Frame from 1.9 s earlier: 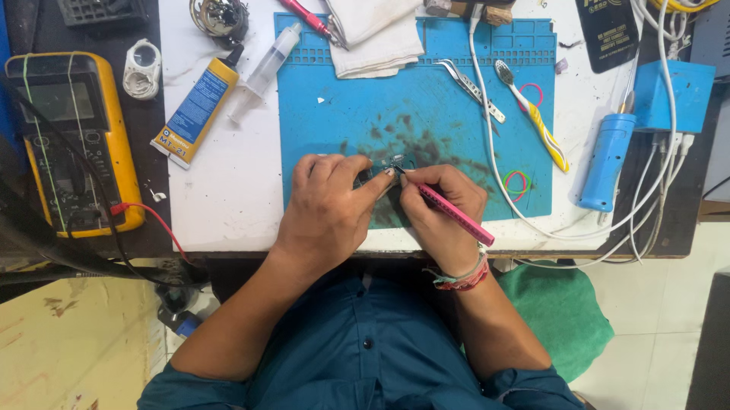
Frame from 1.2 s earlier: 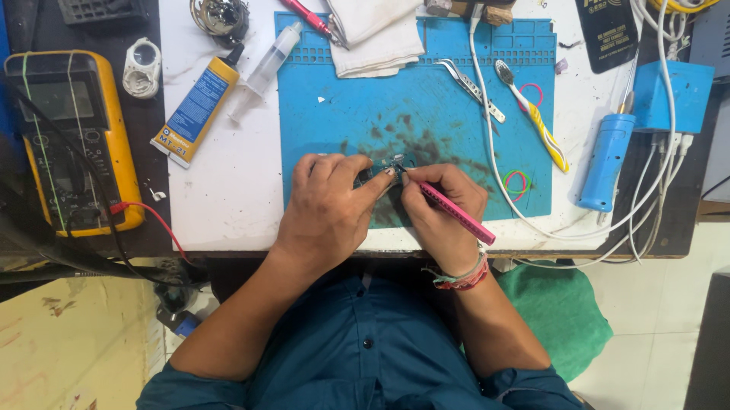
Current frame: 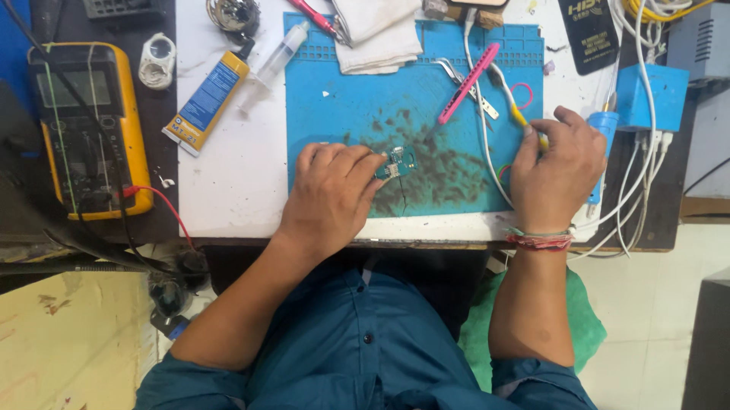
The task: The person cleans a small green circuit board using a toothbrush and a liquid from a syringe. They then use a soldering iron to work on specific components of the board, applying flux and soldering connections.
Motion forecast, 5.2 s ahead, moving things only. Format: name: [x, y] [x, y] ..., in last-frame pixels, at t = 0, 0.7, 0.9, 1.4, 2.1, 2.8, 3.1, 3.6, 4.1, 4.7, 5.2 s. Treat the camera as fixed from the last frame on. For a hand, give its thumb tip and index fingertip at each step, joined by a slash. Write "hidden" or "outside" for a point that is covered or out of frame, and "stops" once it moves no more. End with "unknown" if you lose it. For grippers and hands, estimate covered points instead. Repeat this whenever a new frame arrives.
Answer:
white and yellow toothbrush: [522, 118] [419, 184] [420, 195] [417, 194] [419, 196] [421, 202] [426, 213] [424, 202] [426, 196] [423, 207] [424, 198]
right hand: [529, 132]/[536, 125] [424, 214]/[415, 182] [426, 222]/[414, 190] [424, 227]/[411, 195] [428, 236]/[414, 201] stops

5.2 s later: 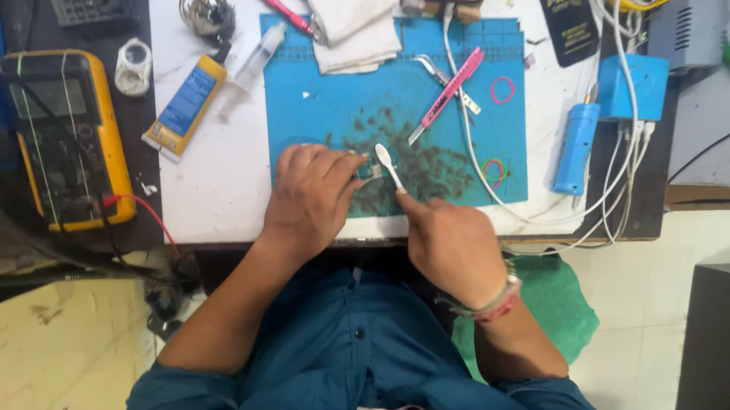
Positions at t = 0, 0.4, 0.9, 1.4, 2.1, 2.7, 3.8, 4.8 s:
white and yellow toothbrush: [406, 197] [411, 169] [382, 261] [413, 205] [380, 202] [375, 194] [511, 131] [519, 136]
left hand: [358, 185]/[361, 159] [357, 190]/[356, 153] [355, 232]/[356, 216] [343, 197]/[332, 163] [342, 195]/[332, 166] [340, 191]/[331, 162] stops
right hand: [415, 232]/[400, 202] [415, 200]/[411, 176] [382, 262]/[364, 241] [401, 206]/[387, 176] [384, 220]/[360, 178] [376, 225]/[357, 175] [476, 122]/[481, 116] [469, 119]/[471, 110]

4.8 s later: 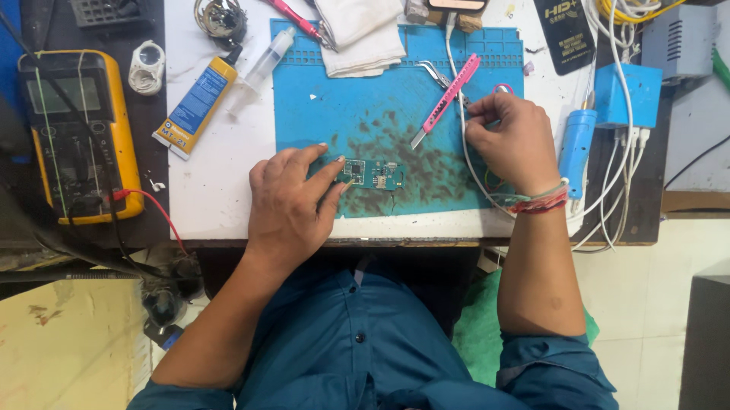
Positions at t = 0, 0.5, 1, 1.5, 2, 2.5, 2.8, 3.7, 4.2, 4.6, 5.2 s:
pink craft knife: [447, 99] [451, 94] [454, 86] stops
small green circuit board: [370, 173] [369, 171] [366, 172] [366, 172] [366, 172] [366, 172] [365, 171] [359, 164] stops
small steel scalpel blade: hidden hidden hidden [382, 234] [360, 215] hidden hidden hidden [381, 159] [377, 158] hidden
left hand: [343, 191]/[341, 162] [345, 192]/[338, 161] [345, 196]/[342, 171] [374, 238]/[375, 227] [350, 215]/[352, 215] [366, 201]/[363, 189] [365, 190]/[364, 164] [363, 187]/[364, 163] [356, 183]/[365, 163] stops
right hand: [474, 121]/[476, 113] [435, 155]/[433, 126] [451, 163]/[442, 145] [394, 241]/[390, 230] [427, 193]/[438, 176] [423, 190]/[422, 180] [429, 168]/[428, 157] [415, 147]/[416, 143] [389, 163]/[390, 157] [386, 163]/[387, 155] [389, 171]/[383, 161]

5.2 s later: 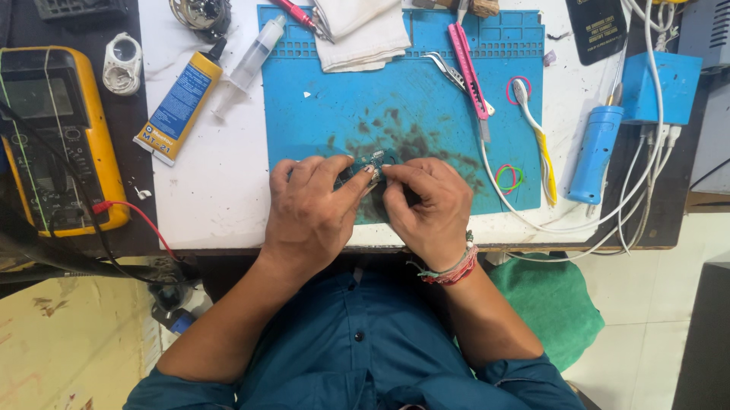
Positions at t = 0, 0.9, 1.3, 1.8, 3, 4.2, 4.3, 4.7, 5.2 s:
left hand: [359, 191]/[370, 170] [356, 190]/[368, 170] [362, 192]/[367, 163] [353, 194]/[361, 183] [360, 190]/[369, 170] stops
right hand: [395, 179]/[389, 169] [389, 181]/[384, 169] [386, 175]/[398, 166] [379, 193]/[369, 177] [388, 174]/[389, 173] stops

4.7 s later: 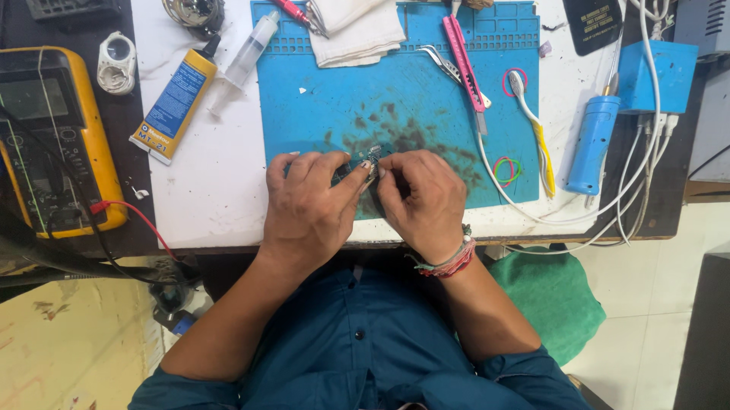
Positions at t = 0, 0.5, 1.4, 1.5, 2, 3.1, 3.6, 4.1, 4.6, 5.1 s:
small green circuit board: [360, 163] [361, 163] [363, 161] [362, 160] [355, 144] [365, 140] stops
left hand: [357, 188]/[367, 167] [357, 188]/[367, 167] [338, 189]/[368, 164] [338, 188]/[369, 164] [365, 192]/[350, 161] [360, 188]/[359, 149] stops
right hand: [385, 172]/[387, 166] [385, 173]/[388, 168] [394, 162]/[399, 158] [394, 161]/[400, 156] [384, 170]/[388, 164] [390, 173]/[386, 167] stops

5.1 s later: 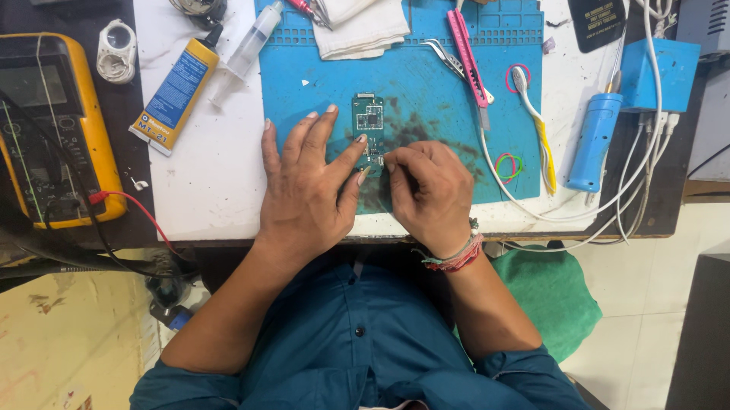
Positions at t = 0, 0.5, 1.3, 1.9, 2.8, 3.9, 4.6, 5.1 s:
small steel scalpel blade: [384, 156] [383, 155] [398, 134] [401, 136] [407, 134] [407, 134] [391, 161] [379, 180]
left hand: [362, 179]/[361, 142] [363, 178]/[360, 141] [361, 178]/[359, 137] [363, 180]/[360, 142] [363, 179]/[354, 141] [364, 176]/[356, 135] [370, 178]/[356, 136] [370, 182]/[373, 169]
right hand: [393, 161]/[391, 157] [392, 161]/[390, 157] [409, 150]/[414, 142] [410, 146]/[413, 140] outside [433, 136]/[445, 116] [419, 141]/[422, 121] [392, 190]/[392, 176]

